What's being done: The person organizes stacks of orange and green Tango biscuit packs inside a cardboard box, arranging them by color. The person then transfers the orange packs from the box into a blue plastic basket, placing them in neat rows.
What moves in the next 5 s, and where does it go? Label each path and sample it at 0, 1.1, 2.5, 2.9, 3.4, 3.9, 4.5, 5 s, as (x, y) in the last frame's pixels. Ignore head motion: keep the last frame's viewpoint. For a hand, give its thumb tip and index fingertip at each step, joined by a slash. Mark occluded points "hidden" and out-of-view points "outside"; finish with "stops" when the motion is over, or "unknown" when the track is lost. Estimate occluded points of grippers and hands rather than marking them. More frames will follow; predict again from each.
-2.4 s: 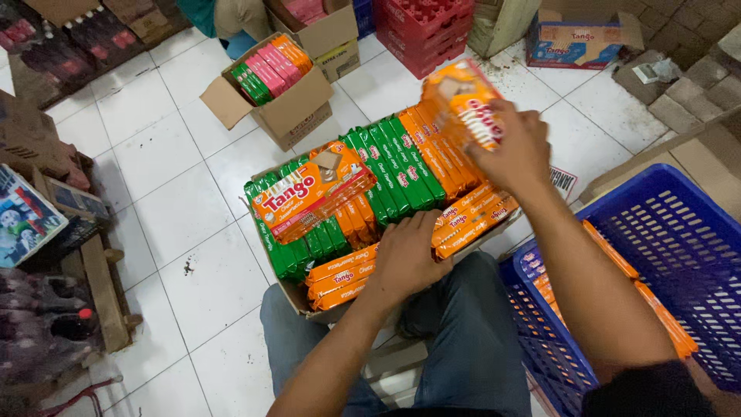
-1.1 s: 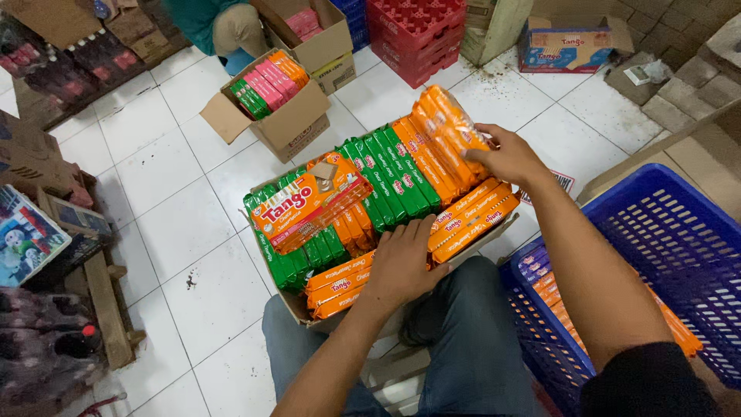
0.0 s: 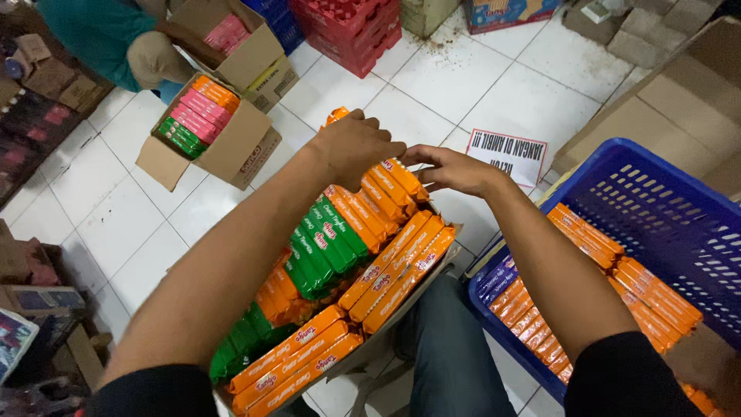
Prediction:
stack of orange Tango packs: (220, 279) (220, 279) (220, 279) (220, 279) (220, 279) (220, 279) (218, 327) (220, 347)
left hand: (353, 191)/(396, 163) (370, 195)/(405, 162) (411, 190)/(415, 156) (415, 195)/(419, 140) (76, 332)/(117, 305) (184, 391)/(212, 343) (195, 408)/(183, 365) outside/(150, 375)
right hand: (420, 186)/(397, 165) (390, 155)/(382, 149) (411, 169)/(399, 176) (406, 171)/(401, 158) (412, 173)/(394, 174) (358, 190)/(366, 152) (207, 387)/(170, 337) (205, 407)/(180, 351)

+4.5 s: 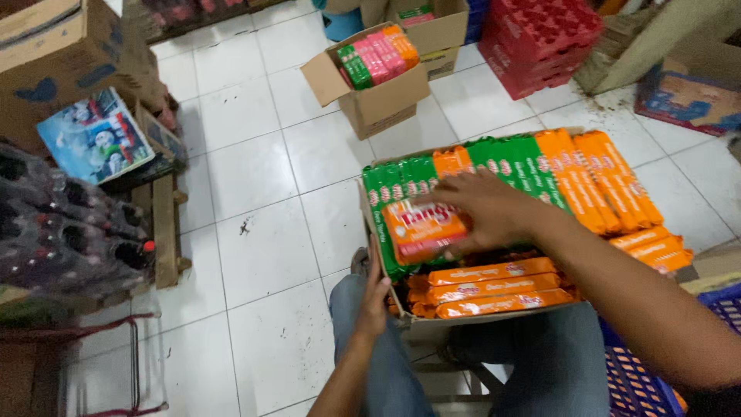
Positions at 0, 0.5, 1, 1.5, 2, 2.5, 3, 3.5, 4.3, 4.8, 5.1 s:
stack of orange Tango packs: (438, 226) (442, 242) (548, 176) (618, 144) (583, 143) (547, 144) (543, 141) (561, 134) stops
left hand: (389, 281)/(372, 243) (409, 280)/(381, 231) (427, 278)/(417, 240) (432, 277)/(429, 247) (433, 279)/(432, 249) (435, 280)/(434, 251) (441, 290)/(444, 284) (558, 344)/(540, 303) outside stops
right hand: (444, 265)/(417, 210) (439, 280)/(422, 225) (545, 198)/(561, 155) (610, 163)/(648, 135) (623, 181)/(608, 118) (596, 168)/(564, 117) (585, 166)/(561, 110) (700, 191)/(729, 147) outside outside outside

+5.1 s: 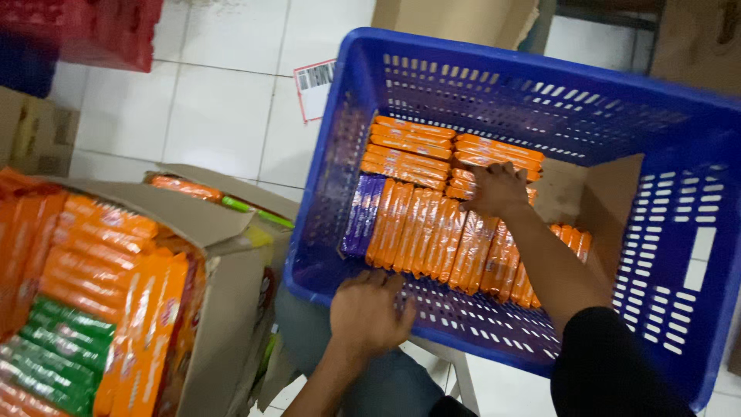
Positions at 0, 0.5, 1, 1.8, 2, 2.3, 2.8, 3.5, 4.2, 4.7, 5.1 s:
bunch of orange Tango packs: (480, 186) (475, 186) (479, 186) outside outside outside hidden hidden outside stops
bunch of orange Tango packs: (405, 167) (405, 167) (405, 167) (405, 167) (405, 167) (405, 167) (402, 164) (405, 165) (326, 278) (48, 282) (14, 306)
left hand: (413, 303)/(400, 293) (409, 312)/(392, 299) (406, 312)/(391, 298) outside outside (47, 335)/outside (398, 286)/(389, 261) (400, 272)/(389, 247) outside/(244, 317) outside (104, 401)/(30, 371)
right hand: (459, 214)/(476, 184) (464, 207)/(478, 186) (483, 203)/(504, 179) (312, 341)/(287, 292) (325, 326)/(317, 281) (320, 322)/(314, 285) (439, 191)/(445, 186) (425, 192)/(443, 165) (392, 364)/(375, 321) (302, 369)/(287, 325) (418, 260)/(411, 238)

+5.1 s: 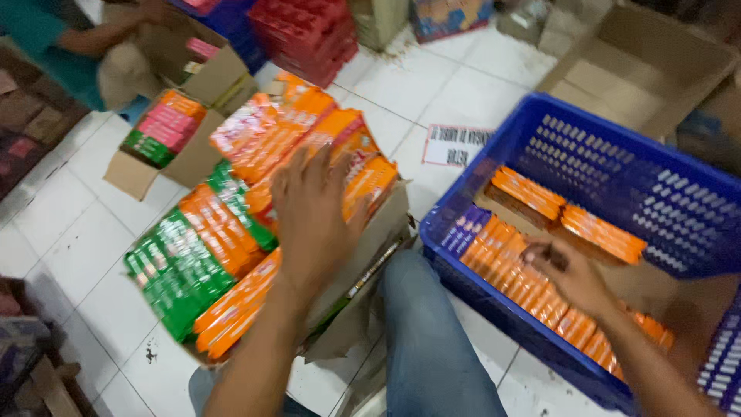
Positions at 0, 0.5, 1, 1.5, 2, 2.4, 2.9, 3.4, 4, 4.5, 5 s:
bunch of orange Tango packs: (603, 235) (597, 227) (598, 220) (498, 230) (170, 233) (216, 192) stops
bunch of orange Tango packs: (527, 196) (527, 196) (527, 196) (527, 196) (527, 196) (527, 196) (529, 175) (534, 169) (488, 259) (106, 293) (164, 227)
left hand: (373, 207)/(355, 169) (531, 298)/(525, 278) (525, 286)/(520, 266) (500, 294)/(467, 235) (160, 273)/(149, 249) (224, 230)/(203, 216) (521, 254)/(508, 244) (520, 264)/(501, 251) (485, 301)/(456, 242) (125, 315)/(113, 292) (156, 266)/(162, 263)
right hand: (530, 264)/(528, 247) (601, 258)/(612, 228) (601, 247)/(621, 227) (537, 269)/(513, 239) (458, 318)/(442, 290) (523, 299)/(513, 288) (541, 209)/(543, 184) (534, 192)/(546, 170) (523, 311)/(513, 271) (469, 299)/(471, 260) (512, 294)/(508, 273)

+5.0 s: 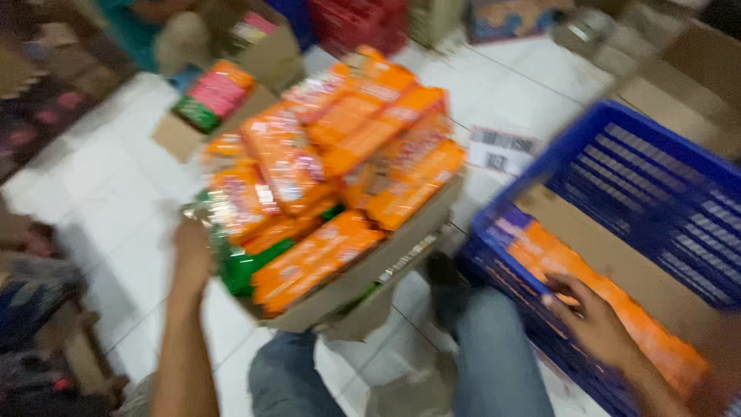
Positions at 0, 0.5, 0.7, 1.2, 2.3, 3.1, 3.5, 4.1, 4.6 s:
bunch of orange Tango packs: (682, 363) (682, 363) (656, 382) (673, 383) (254, 205) (195, 132) stops
bunch of orange Tango packs: hidden (634, 353) (634, 353) (634, 353) hidden hidden (634, 369) (644, 357) (601, 319)
left hand: (195, 226)/(201, 224) (577, 298)/(574, 274) (567, 301)/(557, 280) (562, 306)/(542, 306) (244, 293)/(211, 183) (473, 296)/(479, 241) (639, 385)/(618, 338) (626, 384)/(602, 342) (585, 367)/(561, 271)
right hand: (548, 305)/(545, 283) (616, 313)/(631, 290) (628, 361)/(649, 340) (660, 351)/(688, 359) (463, 272)/(446, 220) (608, 336)/(614, 344) (627, 359)/(633, 375) (619, 344)/(655, 360) (627, 361)/(612, 301)

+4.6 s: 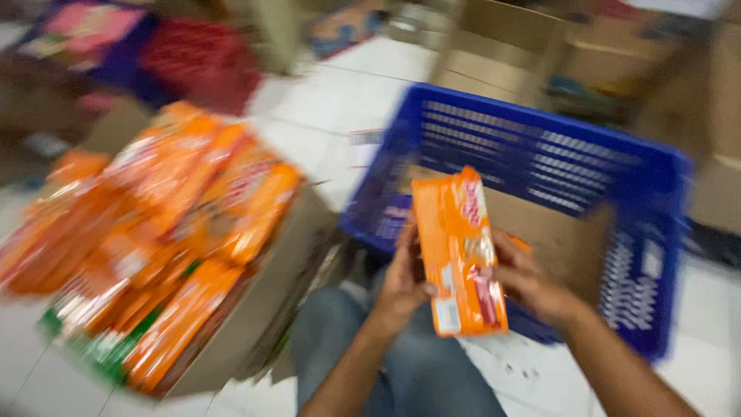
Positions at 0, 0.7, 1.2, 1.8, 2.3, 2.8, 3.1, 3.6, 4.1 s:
bunch of orange Tango packs: (460, 253) (32, 260) (81, 246) hidden hidden hidden (89, 248) stops
bunch of orange Tango packs: (516, 263) (516, 263) (516, 263) (516, 263) (526, 258) (533, 271) (532, 215) (270, 297) outside
left hand: (441, 292)/(420, 225) (22, 291)/(13, 253) (148, 282)/(110, 242) (492, 280)/(492, 258) (504, 276)/(492, 259) (497, 280)/(480, 271) (495, 271)/(482, 240) (280, 353)/(241, 289) outside
right hand: (482, 277)/(469, 236) (365, 336)/(356, 319) (375, 326)/(357, 320) (509, 241)/(516, 227) (496, 255)/(525, 259) (514, 277)/(534, 278) (533, 230)/(532, 214) (381, 285)/(372, 257) (341, 332)/(336, 317)

